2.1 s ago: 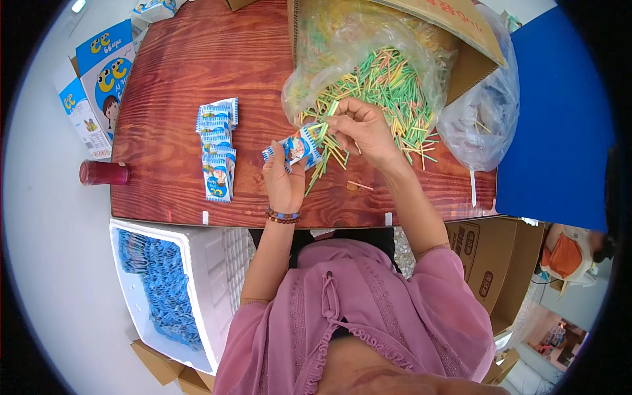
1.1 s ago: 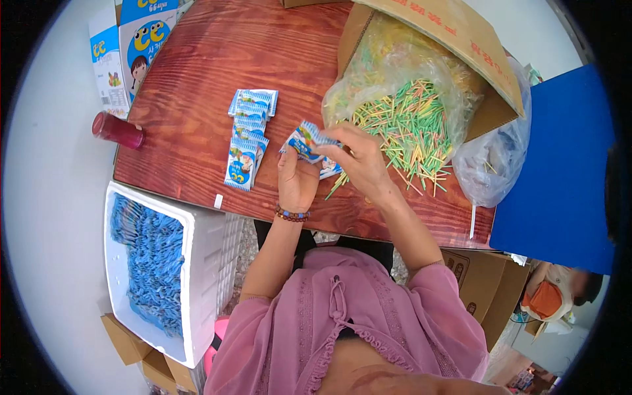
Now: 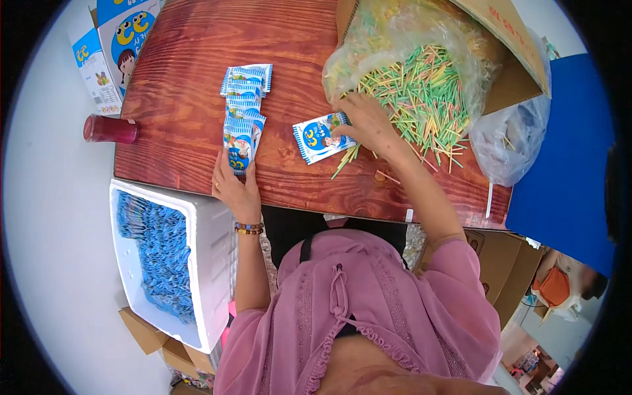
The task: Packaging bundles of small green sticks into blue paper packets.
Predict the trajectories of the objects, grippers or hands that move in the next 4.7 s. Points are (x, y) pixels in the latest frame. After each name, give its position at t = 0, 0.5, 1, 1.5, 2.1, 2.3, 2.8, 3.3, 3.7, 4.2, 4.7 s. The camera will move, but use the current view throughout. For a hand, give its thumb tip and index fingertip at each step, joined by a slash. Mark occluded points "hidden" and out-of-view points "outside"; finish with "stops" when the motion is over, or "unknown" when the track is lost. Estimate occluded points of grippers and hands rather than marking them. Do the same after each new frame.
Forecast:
blue and white packet: (320, 134) (320, 134) (320, 134) (320, 134) (326, 124) (323, 125) (328, 125) (335, 128) (335, 138) (360, 143) (373, 127)
left hand: (251, 163)/(225, 150) (295, 156)/(278, 135) (306, 138)/(289, 118) (307, 139)/(292, 121) (303, 131)/(293, 120) (302, 130)/(294, 124) (308, 126)/(305, 122) (321, 130)/(324, 125) (312, 130)/(323, 127) (331, 132)/(343, 129) (350, 111)/(356, 118)
right hand: (340, 126)/(340, 105) (335, 118)/(340, 114) (345, 163)/(345, 158) (384, 128)/(383, 123) (349, 123)/(353, 108) (340, 120)/(343, 110) (349, 109)/(347, 108) (353, 129)/(349, 125) (374, 142)/(376, 131) (362, 169)/(356, 152) (371, 32)/(363, 25)

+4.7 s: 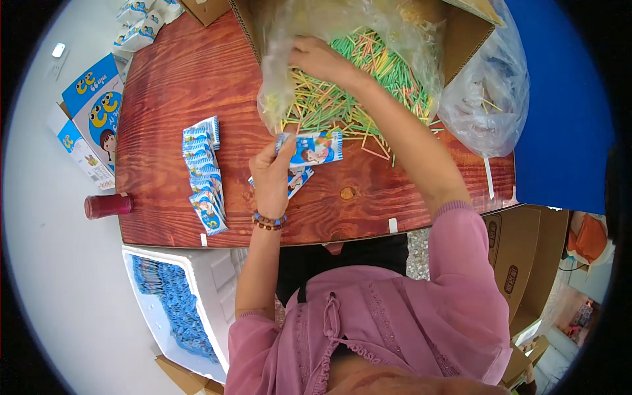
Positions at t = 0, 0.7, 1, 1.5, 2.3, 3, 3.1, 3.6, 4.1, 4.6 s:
blue and white packet: (311, 149) (280, 89) (265, 95) (262, 154) (288, 179) (297, 176) (300, 173) (300, 172) (313, 146) (323, 151)
small bundle of green and yellow sticks: hidden hidden hidden hidden (340, 51) (376, 77) (387, 77) (350, 111) (382, 89) (366, 129)
left hand: (288, 140)/(297, 144) (259, 83)/(263, 78) (242, 94)/(250, 89) (233, 159)/(248, 151) (264, 176)/(274, 164) (277, 173)/(285, 162) (280, 169)/(290, 159) (282, 168)/(292, 155) (291, 151)/(305, 145) (301, 155)/(310, 148)
right hand: (285, 50)/(278, 46) (312, 18)/(317, 20) (319, 31)/(324, 35) (320, 74)/(316, 69) (335, 57)/(335, 56) (369, 79)/(365, 76) (381, 68)/(378, 66) (354, 107)/(347, 94) (381, 76)/(383, 71) (360, 121)/(365, 113)

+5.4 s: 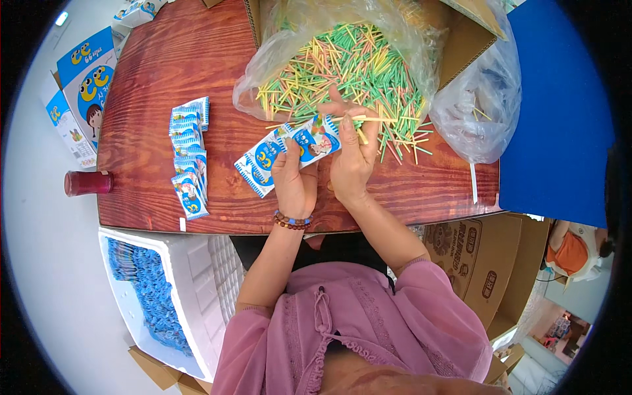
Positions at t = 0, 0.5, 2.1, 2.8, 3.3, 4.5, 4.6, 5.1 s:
blue and white packet: (314, 141) (310, 136) (263, 159) (226, 182) (197, 184) (189, 200) stops
blue and white packet: hidden hidden hidden hidden (276, 152) (272, 169) (268, 166) (266, 175)
left hand: (290, 140)/(299, 131) (286, 135)/(298, 123) (269, 166)/(268, 149) (224, 199)/(205, 187) (219, 184)/(169, 182) (260, 169)/(258, 156) (255, 168)/(258, 160) (241, 176)/(248, 170)
right hand: (345, 120)/(344, 113) (334, 110)/(317, 90) (277, 146)/(274, 150) (235, 166)/(244, 173) (219, 162)/(215, 161) (284, 151)/(286, 146) (284, 155)/(283, 151) (284, 170)/(288, 169)

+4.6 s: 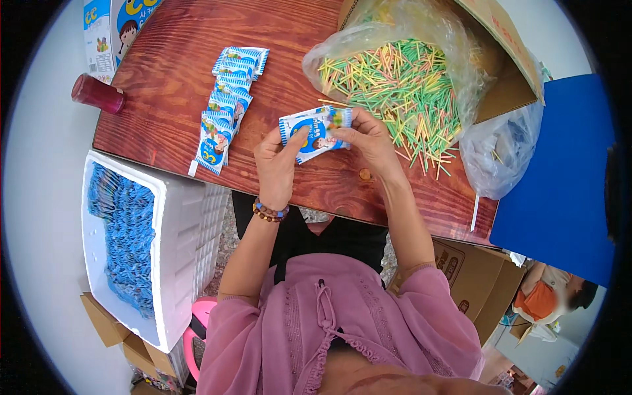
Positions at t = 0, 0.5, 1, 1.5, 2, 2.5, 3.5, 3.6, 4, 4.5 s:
blue and white packet: (318, 134) (312, 142) (320, 146) (321, 156) (318, 156) (322, 160) (324, 156) (333, 151) (364, 135) (352, 120)
small bundle of green sticks: hidden hidden hidden hidden hidden (387, 78) (422, 91) (420, 96) (411, 105) (400, 108)
left hand: (305, 131)/(309, 125) (285, 135)/(294, 132) (289, 133)/(304, 132) (292, 144)/(305, 142) (288, 146)/(302, 144) (294, 148)/(306, 145) (298, 146)/(313, 142) (305, 142)/(319, 139) (336, 125)/(346, 123) (329, 115)/(341, 118)
right hand: (337, 129)/(337, 125) (331, 143)/(334, 144) (322, 160)/(315, 139) (378, 103)/(378, 89) (373, 95)/(366, 86) (377, 86)/(378, 70) (431, 82)/(415, 79) (435, 84)/(423, 80) (432, 95)/(413, 95) (391, 107)/(400, 104)

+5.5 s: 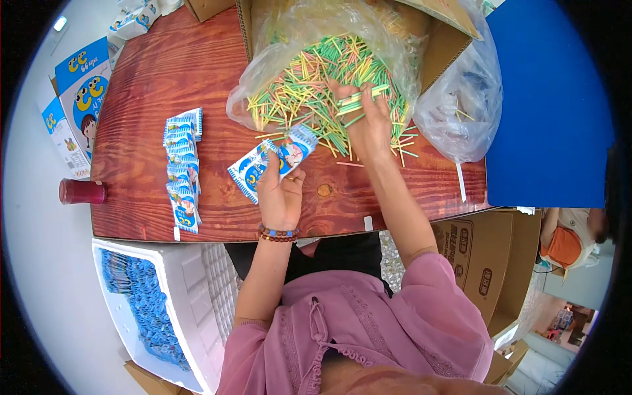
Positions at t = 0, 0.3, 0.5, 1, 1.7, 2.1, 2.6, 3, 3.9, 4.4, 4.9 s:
blue and white packet: (293, 151) (298, 151) (295, 151) (296, 156) (271, 152) (228, 174) (183, 217) (181, 211) hidden hidden hidden
stack of blue and white packets: (182, 170) (182, 170) (182, 170) (182, 170) (182, 170) (182, 170) (182, 170) (182, 170) (185, 167) (177, 202) (177, 205)
small bundle of green sticks: (359, 101) (344, 109) (335, 115) (330, 133) hidden hidden hidden hidden hidden hidden hidden
left hand: (271, 156)/(278, 149) (272, 155)/(280, 149) (270, 155)/(280, 149) (271, 154)/(282, 145) (247, 159)/(262, 141) (223, 183)/(223, 169) (194, 235)/(180, 229) (182, 238)/(169, 229) (204, 179)/(157, 182) (204, 201)/(154, 209) (204, 200)/(158, 211)
right hand: (367, 87)/(358, 87) (361, 99)/(351, 94) (353, 106)/(339, 100) (329, 130)/(323, 124) (282, 154)/(280, 134) (239, 174)/(247, 168) (183, 214)/(188, 217) (184, 206)/(184, 206) (178, 131)/(189, 118) (175, 184)/(177, 175) (179, 206)/(174, 184)

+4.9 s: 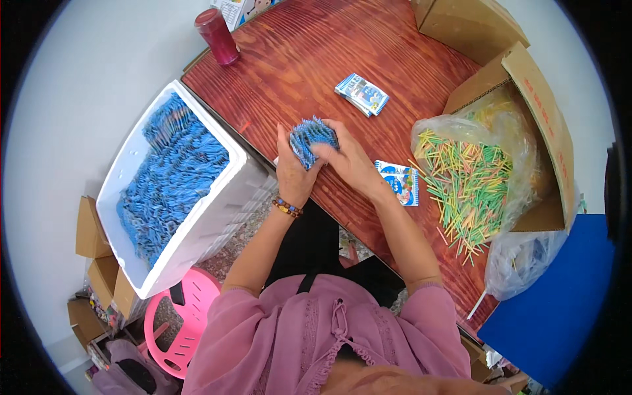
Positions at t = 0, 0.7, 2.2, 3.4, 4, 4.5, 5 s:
stack of blue and white packets: (312, 141) (293, 135) (142, 153) (149, 149) stops
left hand: (328, 158)/(280, 126) (308, 151)/(265, 126) (148, 170)/(137, 164) (158, 156)/(147, 158) (164, 155)/(148, 155) (168, 143)/(139, 157) (162, 154)/(132, 162)
right hand: (318, 145)/(323, 123) (294, 150)/(309, 125) (140, 161)/(143, 140) (164, 164)/(155, 158) (162, 146)/(157, 140) (188, 159)/(183, 153) (384, 183)/(391, 182)

